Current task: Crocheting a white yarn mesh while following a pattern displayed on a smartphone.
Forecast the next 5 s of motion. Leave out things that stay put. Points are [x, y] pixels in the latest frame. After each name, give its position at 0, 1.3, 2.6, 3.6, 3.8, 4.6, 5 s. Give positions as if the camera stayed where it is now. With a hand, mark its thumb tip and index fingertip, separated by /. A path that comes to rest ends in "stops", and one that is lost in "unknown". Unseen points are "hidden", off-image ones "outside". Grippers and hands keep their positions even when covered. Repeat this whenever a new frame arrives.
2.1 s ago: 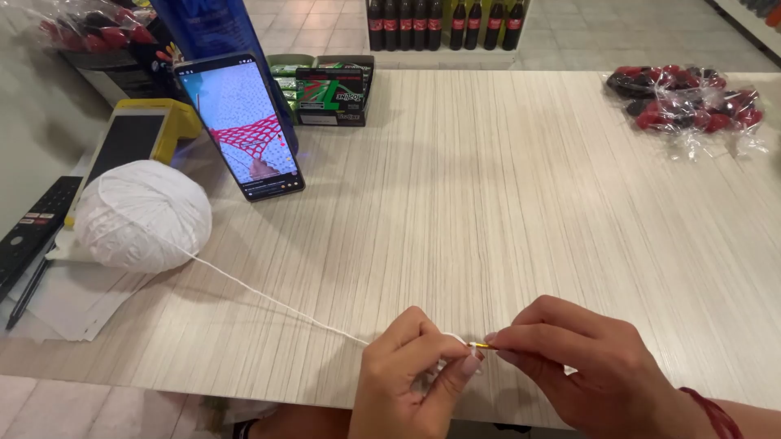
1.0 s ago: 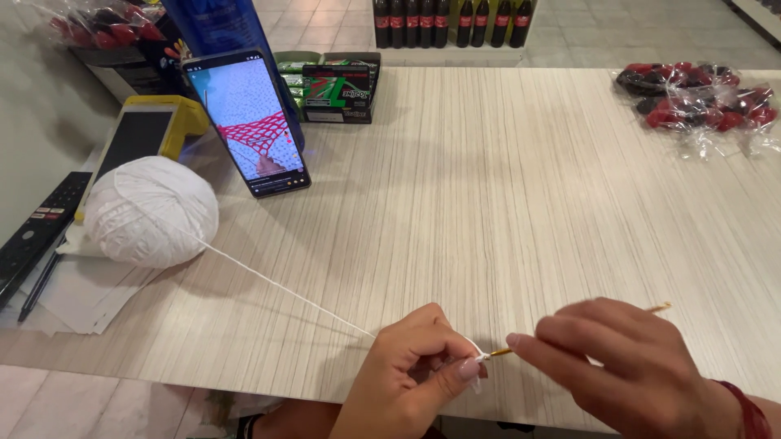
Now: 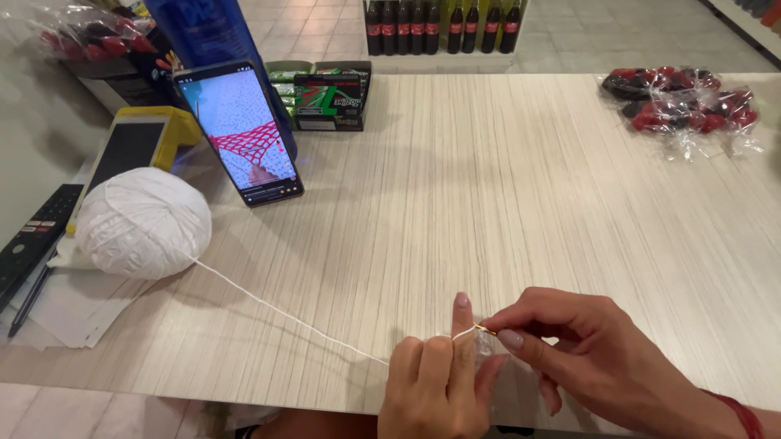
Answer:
gold crochet hook: [486, 329] [482, 342] [483, 332] [483, 342] stops
white crocheted yarn piece: [483, 345] [469, 353] [482, 347] [469, 350] [468, 353] [467, 372] [467, 357]
left hand: [502, 356]/[464, 303] [473, 354]/[476, 363] [501, 352]/[468, 308] [477, 352]/[474, 363] [475, 358]/[476, 369] [473, 352]/[474, 359] [474, 355]/[471, 366]
right hand: [503, 338]/[478, 340] [539, 346]/[502, 332] [507, 342]/[480, 339] [533, 349]/[506, 332] [538, 406]/[504, 338] [501, 352]/[481, 349] [505, 352]/[489, 336]

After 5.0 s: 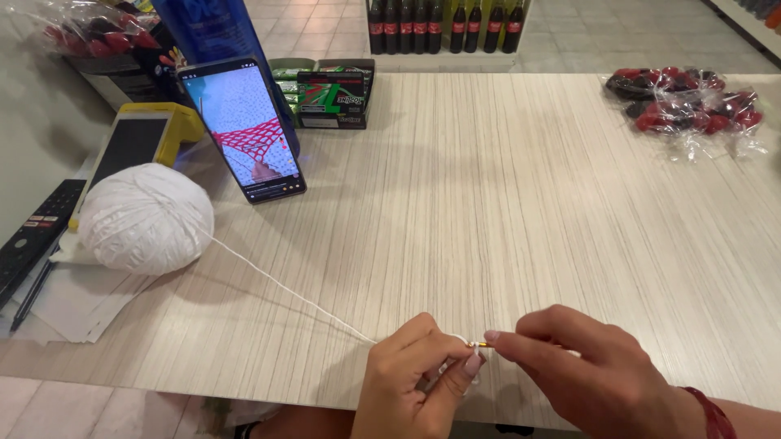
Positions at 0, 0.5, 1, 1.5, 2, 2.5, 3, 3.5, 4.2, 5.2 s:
gold crochet hook: [484, 345] [487, 353] [489, 362] [494, 378] [496, 391] [496, 401] [480, 360] [475, 343] [472, 337] [475, 350]
white crocheted yarn piece: [472, 356] [471, 365] [472, 377] [473, 394] [477, 409] [474, 419] [470, 385] [476, 349] [450, 356] [473, 373]
left hand: [479, 355]/[477, 365] [481, 365]/[475, 383] [480, 376]/[478, 390] [486, 394]/[481, 403] [486, 410]/[486, 420] [482, 419]/[485, 427] [479, 370]/[472, 382] [489, 345]/[464, 321] [481, 353]/[474, 331] [486, 357]/[478, 345]
right hand: [510, 351]/[495, 335] [537, 412]/[503, 347] [516, 356]/[508, 355] [552, 423]/[510, 367] [544, 345]/[505, 383] [508, 352]/[498, 393] [497, 360]/[461, 357] [492, 343]/[472, 348] [495, 342]/[474, 343] [496, 358]/[489, 349]

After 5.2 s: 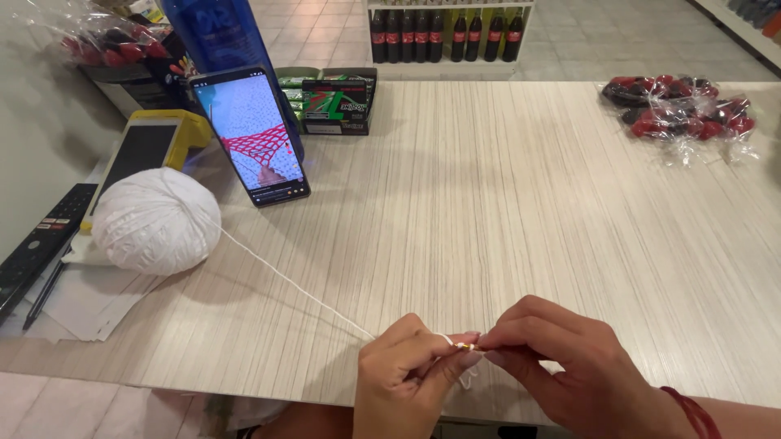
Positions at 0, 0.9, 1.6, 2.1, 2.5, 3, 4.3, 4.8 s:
gold crochet hook: [470, 348] [474, 345] [479, 357] [484, 373] [481, 373] [474, 352] [473, 338] [472, 339]
white crocheted yarn piece: [467, 370] [462, 354] [457, 395] [464, 389] [461, 392] [466, 385] [461, 367] [451, 370]
left hand: [480, 353]/[473, 342] [469, 357]/[469, 364] [467, 370]/[466, 375] [476, 392]/[473, 396] [480, 390]/[470, 388] [478, 367]/[469, 365] [468, 387]/[451, 356] [464, 385]/[454, 367]
right hand: [490, 355]/[483, 346] [528, 355]/[493, 333] [501, 341]/[500, 350] [528, 349]/[499, 360] [496, 353]/[482, 374] [491, 350]/[454, 348] [497, 340]/[465, 337] [495, 341]/[465, 341]

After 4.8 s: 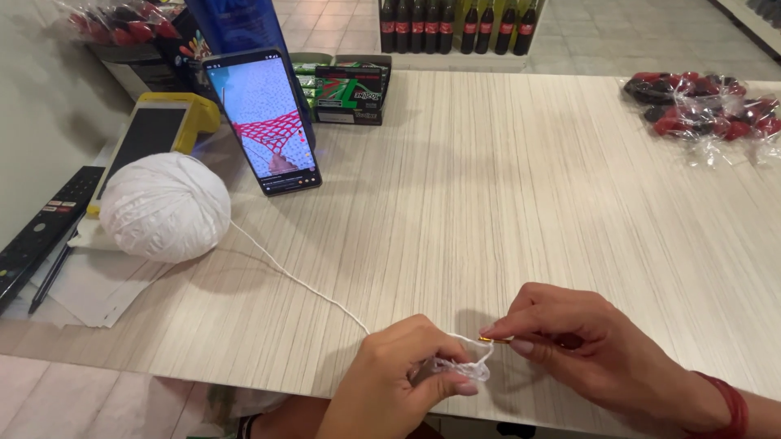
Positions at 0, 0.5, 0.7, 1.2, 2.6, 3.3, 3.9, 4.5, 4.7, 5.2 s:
gold crochet hook: [489, 339] [484, 348] [481, 342] [480, 363] [456, 348] [480, 351] [480, 360] [476, 375] stops
white crocheted yarn piece: [466, 370] [466, 374] [469, 376] [451, 371] [451, 375] [458, 360] [461, 375] [467, 384] stops
left hand: [479, 385]/[469, 366] [472, 386]/[465, 368] [477, 389]/[468, 368] [479, 386]/[471, 367] [481, 388]/[456, 377] [457, 372]/[445, 372] [457, 384]/[453, 379] [462, 393]/[451, 390] stops
right hand: [513, 342]/[482, 341] [525, 349]/[492, 343] [519, 342]/[485, 335] [517, 368]/[492, 354] [490, 366]/[469, 342] [514, 357]/[489, 341] [514, 346]/[490, 351] [502, 363]/[491, 370] stops

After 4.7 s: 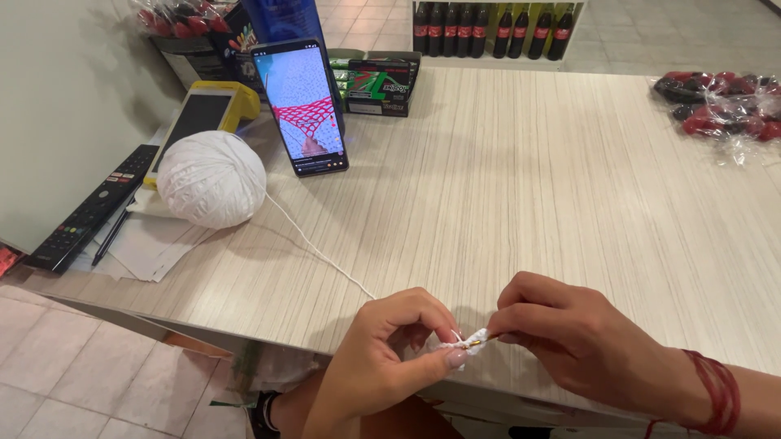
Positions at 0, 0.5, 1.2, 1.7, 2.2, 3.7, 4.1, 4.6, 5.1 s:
gold crochet hook: [478, 341] [481, 342] [474, 342] [475, 336] [469, 335] [485, 318] [501, 323] [470, 328] [472, 304]
white crocheted yarn piece: [467, 345] [469, 345] [462, 338] [460, 347] [454, 342] [477, 332] [480, 329] [465, 335] [471, 316]
left hand: [463, 355]/[449, 351] [466, 356]/[450, 349] [471, 348]/[468, 346] [476, 361]/[468, 354] [475, 352]/[469, 342] [466, 341]/[464, 331] [463, 327]/[468, 337] [460, 345]/[448, 312] [473, 326]/[456, 285]
right hand: [503, 332]/[492, 337] [502, 334]/[490, 339] [492, 336]/[477, 353] [496, 337]/[460, 320] [494, 332]/[475, 339] [503, 308]/[488, 329] [506, 304]/[497, 331] [502, 323]/[470, 319] [493, 307]/[474, 313]

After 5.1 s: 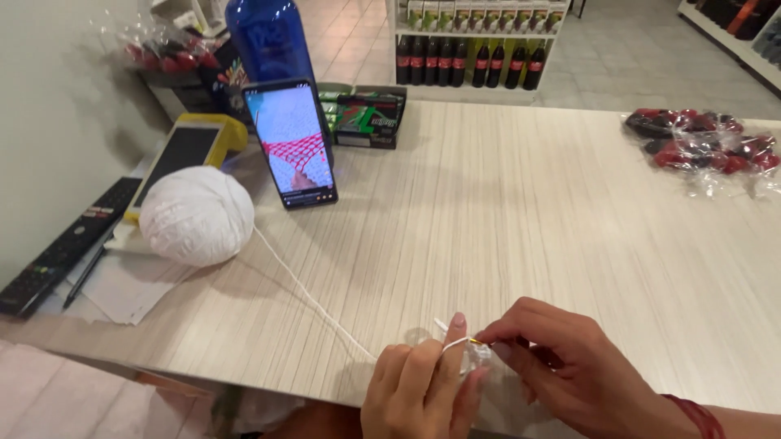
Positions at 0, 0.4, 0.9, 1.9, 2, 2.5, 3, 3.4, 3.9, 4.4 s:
gold crochet hook: [476, 341] [482, 334] [488, 334] [482, 347] [485, 348] [480, 352] [483, 343] [490, 342] [496, 353] [492, 359]
left hand: [481, 366]/[462, 323] [474, 346]/[466, 320] [474, 343]/[467, 318] [488, 357]/[474, 360] [489, 358]/[468, 368] [485, 353]/[478, 364] [490, 348]/[489, 363] [486, 350]/[470, 374] [484, 374]/[463, 386] [488, 372]/[474, 384]
right hand: [498, 344]/[479, 351] [503, 344]/[470, 327] [506, 343]/[479, 334] [507, 356]/[495, 336] [515, 351]/[498, 334] [504, 364]/[492, 341] [512, 351]/[497, 333] [528, 357]/[505, 331] [531, 349]/[514, 344] [510, 350]/[502, 356]

